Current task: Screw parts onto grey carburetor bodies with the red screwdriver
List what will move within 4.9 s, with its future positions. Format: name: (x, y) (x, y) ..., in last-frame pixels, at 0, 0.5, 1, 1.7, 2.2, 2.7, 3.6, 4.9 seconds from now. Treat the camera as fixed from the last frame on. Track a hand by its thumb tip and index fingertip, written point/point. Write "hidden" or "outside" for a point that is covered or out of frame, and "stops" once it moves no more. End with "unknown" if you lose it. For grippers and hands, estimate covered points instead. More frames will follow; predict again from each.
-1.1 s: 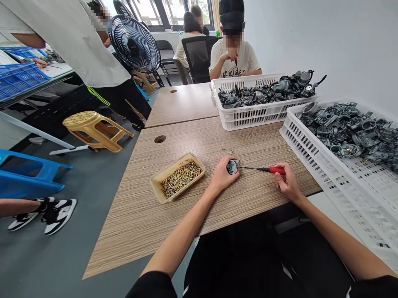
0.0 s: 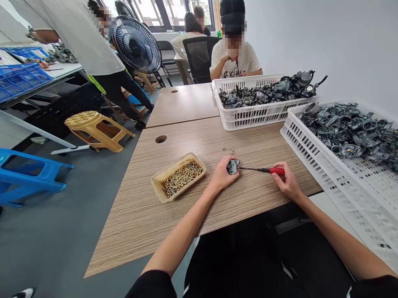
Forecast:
right hand: (272, 172)/(274, 169) (270, 174)/(274, 171) (270, 174)/(273, 171) (269, 173)/(274, 176) (268, 175)/(273, 175) (267, 176)/(272, 175) (268, 174)/(272, 176) (267, 175)/(270, 178)

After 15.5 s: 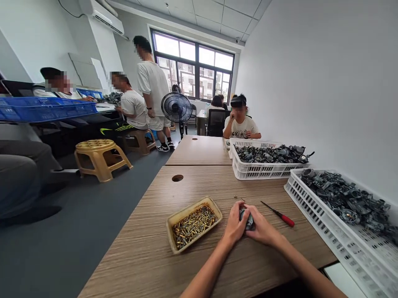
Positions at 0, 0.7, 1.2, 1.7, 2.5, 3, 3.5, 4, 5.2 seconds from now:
grey carburetor body: (247, 219) outside hidden hidden hidden hidden hidden hidden hidden
grey carburetor body: hidden hidden hidden hidden hidden hidden (333, 195) (268, 219) (251, 215)
left hand: (247, 209)/(246, 204) (246, 207)/(247, 205) (246, 208)/(245, 207) (246, 208)/(245, 207) (246, 209)/(244, 208) (248, 208)/(247, 207) (249, 209)/(248, 208) (253, 217)/(250, 208) (256, 222)/(254, 210)
right hand: (245, 230)/(242, 206) outside unknown

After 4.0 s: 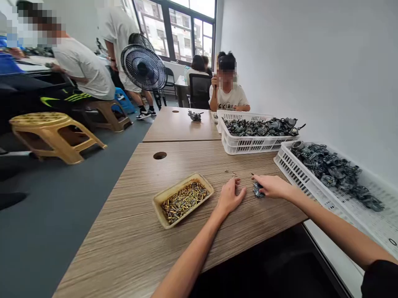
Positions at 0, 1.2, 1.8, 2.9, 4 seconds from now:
grey carburetor body: (258, 190) (242, 187) (244, 189) stops
right hand: (261, 190)/(254, 182) (247, 175)/(245, 172) (239, 175)/(238, 176) (259, 185)/(255, 185) (247, 191)/(244, 193)

